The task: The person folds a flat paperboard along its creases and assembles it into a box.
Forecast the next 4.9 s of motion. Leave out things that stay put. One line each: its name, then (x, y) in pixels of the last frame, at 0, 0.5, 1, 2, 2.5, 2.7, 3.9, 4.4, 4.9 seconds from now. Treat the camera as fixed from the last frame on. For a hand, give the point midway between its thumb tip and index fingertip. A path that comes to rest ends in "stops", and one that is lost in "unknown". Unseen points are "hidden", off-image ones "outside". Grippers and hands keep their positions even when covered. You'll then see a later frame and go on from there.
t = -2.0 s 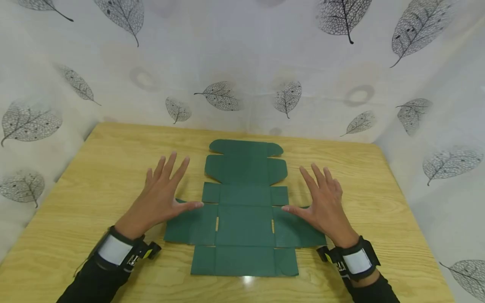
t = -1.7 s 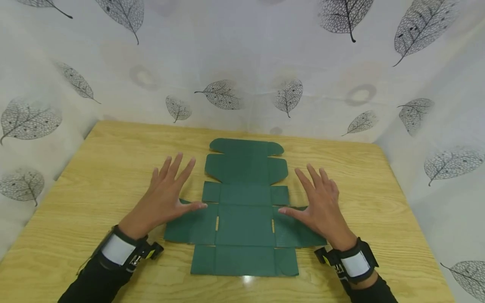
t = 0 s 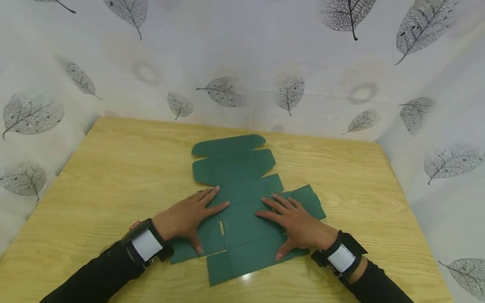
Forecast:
green paperboard box: (243, 210) (247, 204) (245, 204) (245, 205) (244, 201) (245, 199) (243, 198) (242, 197) (238, 194)
left hand: (214, 228) (226, 235) (233, 236) (221, 220) (225, 223) (227, 224) (211, 212) (213, 216) (224, 222)
right hand: (266, 235) (262, 227) (254, 233) unknown

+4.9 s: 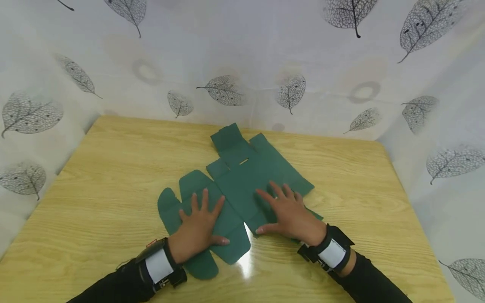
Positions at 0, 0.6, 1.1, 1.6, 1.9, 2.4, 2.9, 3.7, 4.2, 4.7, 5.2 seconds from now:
green paperboard box: (239, 194) (243, 193) (246, 198) (245, 200) (246, 201) (244, 203) (247, 204) stops
left hand: (224, 221) (233, 232) (225, 239) (229, 249) (232, 249) (221, 182) (233, 176) (221, 221) (227, 228) (222, 229) (222, 229)
right hand: (257, 211) (258, 210) (265, 214) (266, 217) (268, 223) (265, 225) (266, 224) (265, 226) (265, 227) (259, 173) (254, 174)

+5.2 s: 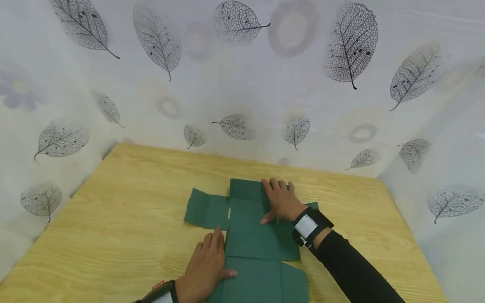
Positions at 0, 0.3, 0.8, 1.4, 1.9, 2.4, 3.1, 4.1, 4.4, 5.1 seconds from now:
left hand: (229, 256) (229, 256) (230, 256) (228, 246) (227, 236) (227, 222) (204, 187) (241, 214) (238, 219) (236, 222)
right hand: (261, 201) (262, 205) (263, 215) (264, 214) (268, 215) (266, 210) unknown

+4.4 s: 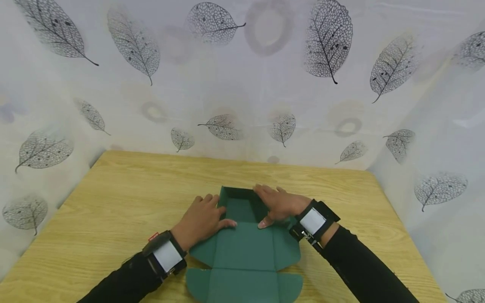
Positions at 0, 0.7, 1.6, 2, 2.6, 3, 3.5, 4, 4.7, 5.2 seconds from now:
green paperboard box: (245, 234) (245, 236) (255, 241) (256, 236) (253, 232) (252, 232) stops
left hand: (227, 220) (225, 223) (222, 253) (232, 239) (222, 209) (226, 203) (223, 203) (229, 192) (228, 199) (228, 204)

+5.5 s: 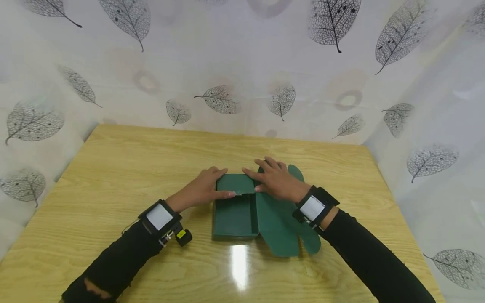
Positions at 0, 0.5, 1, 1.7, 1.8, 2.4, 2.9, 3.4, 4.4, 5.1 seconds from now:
green paperboard box: (247, 210) (247, 210) (245, 212) (245, 214) (246, 214) (244, 216) (249, 207) (248, 201) (244, 195) (246, 192)
left hand: (229, 181) (227, 182) (226, 189) (228, 190) (228, 190) (228, 192) (219, 197) (215, 205) (216, 181) (217, 162)
right hand: (249, 181) (249, 183) (247, 186) (244, 187) (244, 187) (243, 190) (250, 188) (258, 186) (279, 168) (275, 164)

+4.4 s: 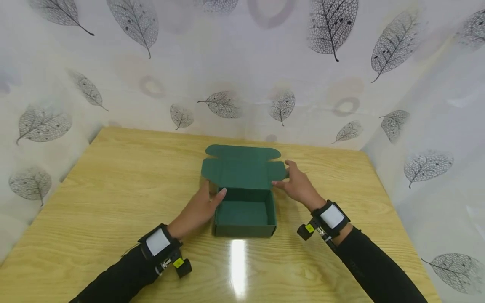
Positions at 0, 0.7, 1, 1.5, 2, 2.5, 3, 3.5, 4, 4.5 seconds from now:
left hand: (217, 183) (219, 164) (234, 176) (218, 160) (227, 162) (222, 167) (218, 193) (214, 198) stops
right hand: (279, 171) (275, 167) (265, 173) (280, 161) (273, 163) (273, 167) (263, 200) (269, 203) (264, 203) (266, 199)

